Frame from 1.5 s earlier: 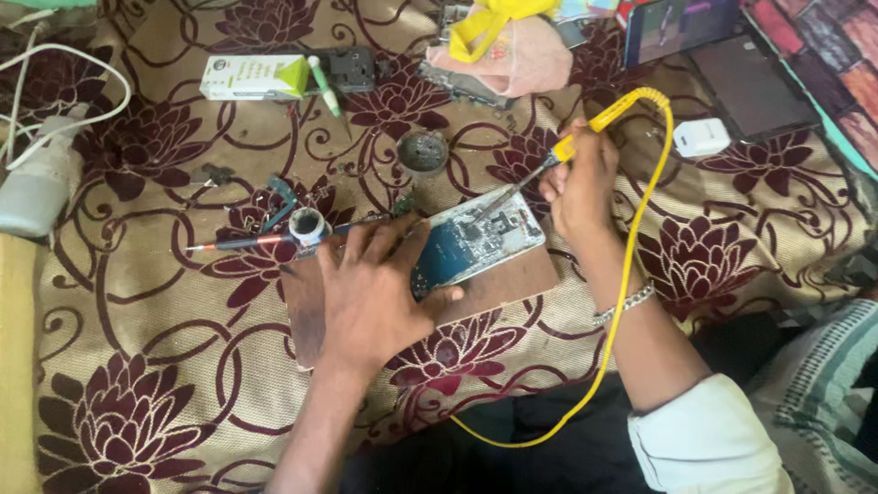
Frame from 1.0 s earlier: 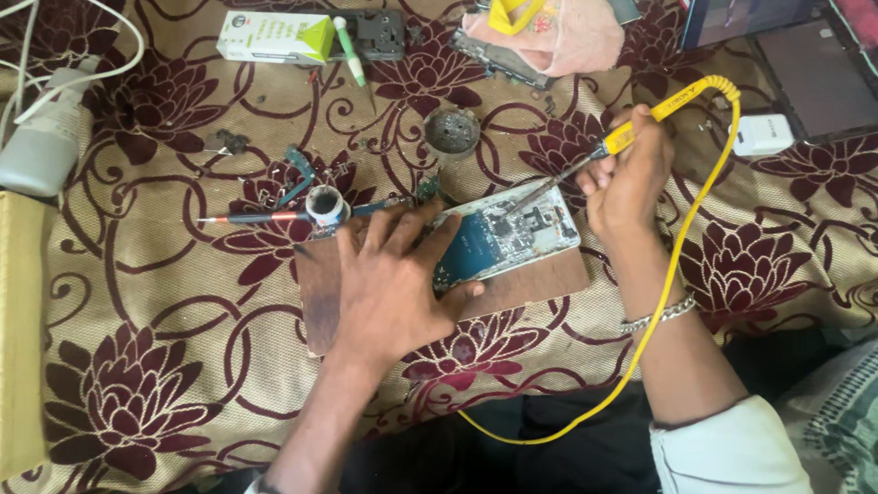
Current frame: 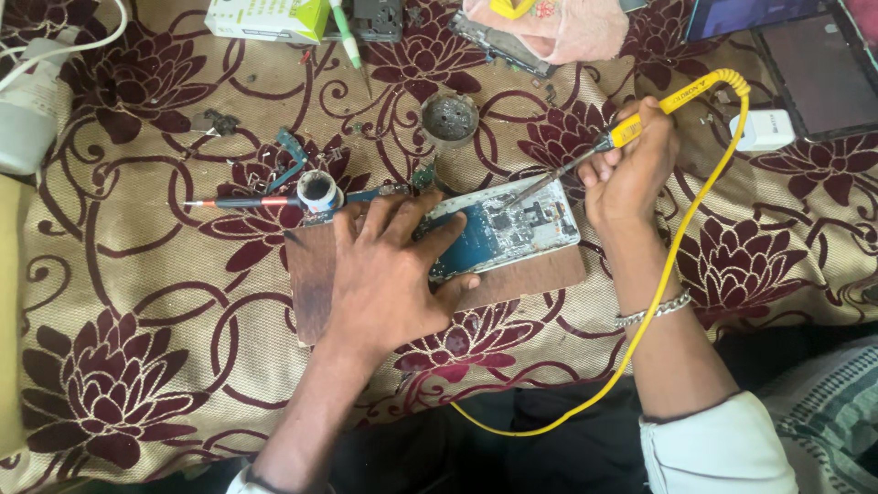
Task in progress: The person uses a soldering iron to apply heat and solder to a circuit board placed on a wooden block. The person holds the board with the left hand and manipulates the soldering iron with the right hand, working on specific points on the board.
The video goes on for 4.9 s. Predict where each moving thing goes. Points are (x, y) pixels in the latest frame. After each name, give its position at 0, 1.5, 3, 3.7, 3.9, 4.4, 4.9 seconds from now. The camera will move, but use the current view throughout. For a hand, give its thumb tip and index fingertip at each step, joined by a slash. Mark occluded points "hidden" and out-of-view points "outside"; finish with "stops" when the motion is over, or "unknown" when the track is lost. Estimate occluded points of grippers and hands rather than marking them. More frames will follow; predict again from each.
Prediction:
left hand: (475, 285)/(457, 224) (472, 286)/(452, 184) (469, 284)/(449, 225) (470, 285)/(448, 228) stops
right hand: (658, 101)/(627, 121) (648, 99)/(622, 117) (640, 99)/(623, 118) (659, 102)/(627, 117) (658, 107)/(629, 122) (650, 102)/(628, 121) (658, 110)/(641, 121)

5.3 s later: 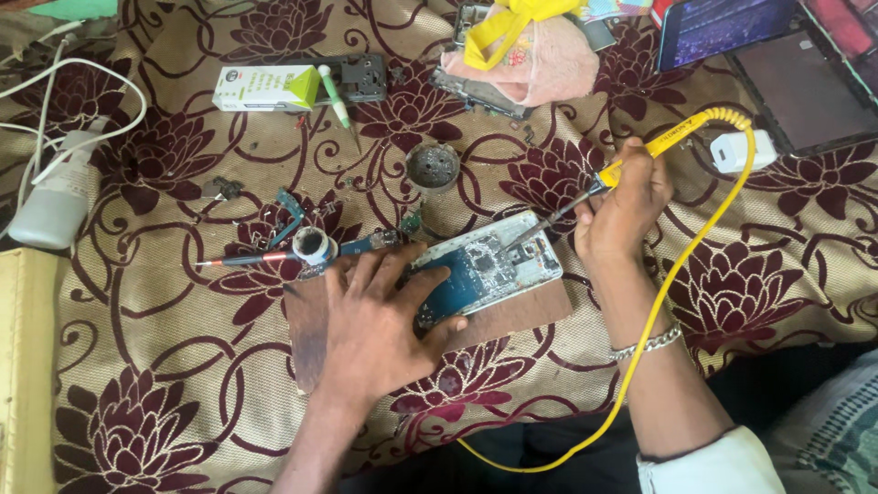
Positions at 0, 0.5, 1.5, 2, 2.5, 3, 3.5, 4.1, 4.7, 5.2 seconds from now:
yellow soldering iron: (610, 174) (605, 169) (620, 174) (622, 172) (626, 181) (621, 175) (607, 172) (596, 170) stops
left hand: (458, 325)/(437, 277) (452, 324)/(436, 278) (453, 318)/(440, 277) (421, 294)/(417, 267) (413, 280)/(414, 264) (419, 287)/(418, 267) stops
right hand: (635, 145)/(625, 149) (631, 129)/(619, 159) (653, 139)/(631, 159) (662, 140)/(631, 160) (665, 150)/(636, 171) (656, 140)/(631, 165) (641, 139)/(620, 160) (627, 135)/(603, 160) stops

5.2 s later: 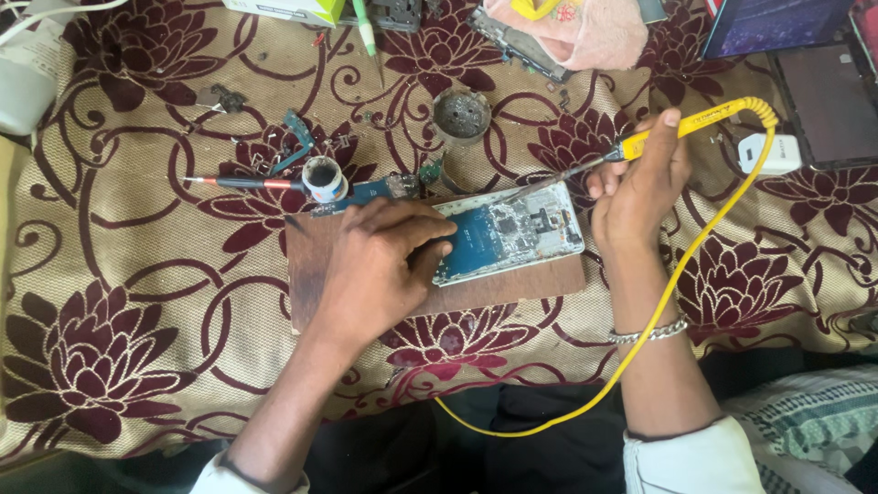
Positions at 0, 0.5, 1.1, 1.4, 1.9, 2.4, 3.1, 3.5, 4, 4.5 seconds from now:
right hand: (678, 115)/(641, 135) (678, 116)/(642, 136) (686, 116)/(647, 134) (681, 117)/(645, 134) (681, 116)/(645, 135) (680, 114)/(643, 135) (688, 116)/(646, 135) (690, 118)/(649, 135) (686, 116)/(646, 135) (696, 120)/(652, 135)

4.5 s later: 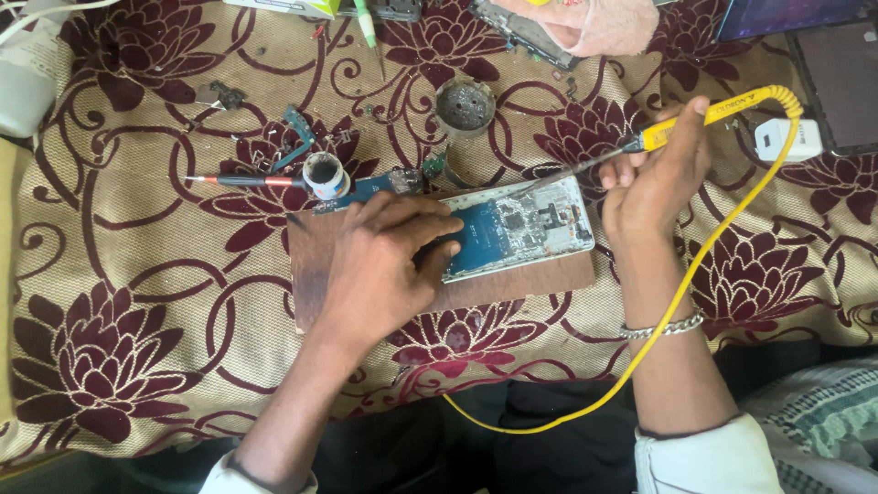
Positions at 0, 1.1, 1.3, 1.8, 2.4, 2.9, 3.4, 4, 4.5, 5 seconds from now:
right hand: (711, 106)/(664, 123) (700, 106)/(660, 125) (700, 107)/(657, 126) (693, 106)/(651, 126) (693, 105)/(650, 124) (696, 106)/(651, 123) (697, 106)/(656, 125) (690, 105)/(651, 124) (692, 106)/(646, 126) (698, 109)/(652, 124)

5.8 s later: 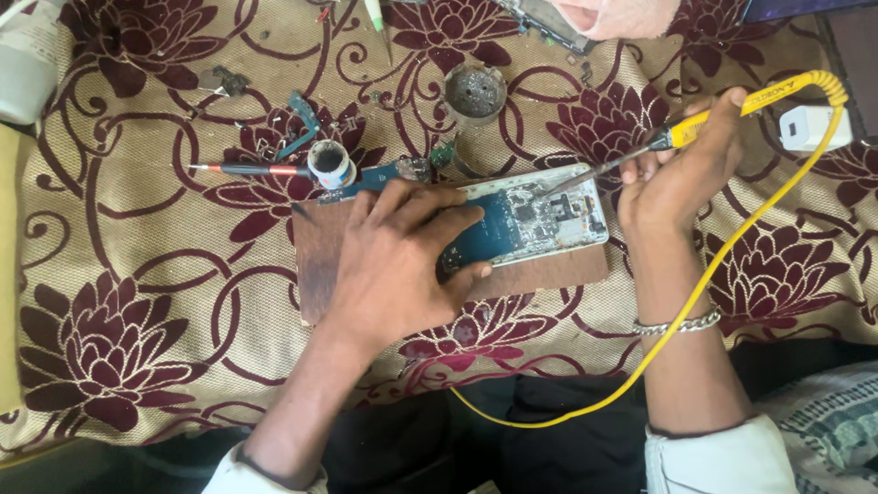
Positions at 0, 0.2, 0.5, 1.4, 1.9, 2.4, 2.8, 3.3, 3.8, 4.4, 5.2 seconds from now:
yellow soldering iron: (683, 132) (681, 134) (679, 132) (684, 128) (677, 126) (671, 126) (666, 124) (686, 128) (685, 132) (678, 126) (703, 112)
blue circuit board in white phone frame: (508, 222) (506, 224) (507, 226) (503, 218) (503, 217) (503, 217) (505, 215) (505, 213) (503, 212) (503, 211) (512, 201)
left hand: (484, 275)/(473, 215) (485, 279)/(475, 212) (484, 280)/(477, 214) (484, 271)/(471, 209) (484, 274)/(471, 210) (485, 273)/(472, 211) (488, 272)/(473, 212) (485, 270)/(472, 217) (486, 271)/(470, 218) (485, 272)/(470, 219) (495, 261)/(479, 206)
right hand: (748, 99)/(691, 117) (746, 100)/(691, 119) (741, 98)/(687, 118) (754, 98)/(701, 115) (737, 95)/(691, 116) (726, 92)/(683, 115) (718, 90)/(678, 113) (744, 99)/(693, 117) (749, 97)/(702, 116) (734, 91)/(696, 117) (750, 81)/(709, 119)

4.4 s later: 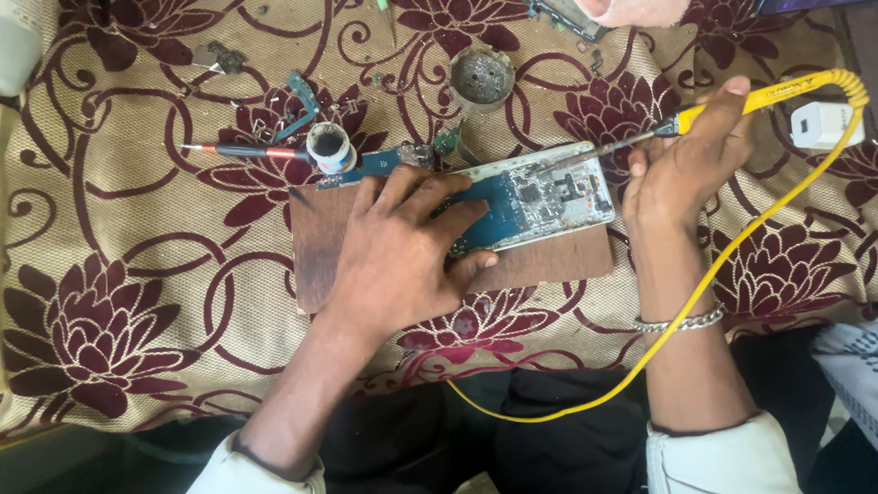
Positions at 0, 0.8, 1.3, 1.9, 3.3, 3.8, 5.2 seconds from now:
yellow soldering iron: (690, 119) (717, 106) (688, 116) (672, 120) (703, 128) (709, 130) (700, 129)
left hand: (490, 266)/(475, 210) (500, 254)/(486, 197) (497, 261)/(480, 208) (494, 260)/(479, 209) (489, 256)/(471, 205) (488, 248)/(463, 202) (481, 248)/(471, 203)
right hand: (751, 85)/(708, 111) (770, 75)/(723, 113) (737, 84)/(694, 121) (722, 80)/(677, 128) (775, 92)/(712, 113) (788, 96)/(725, 119) (776, 94)/(717, 115)

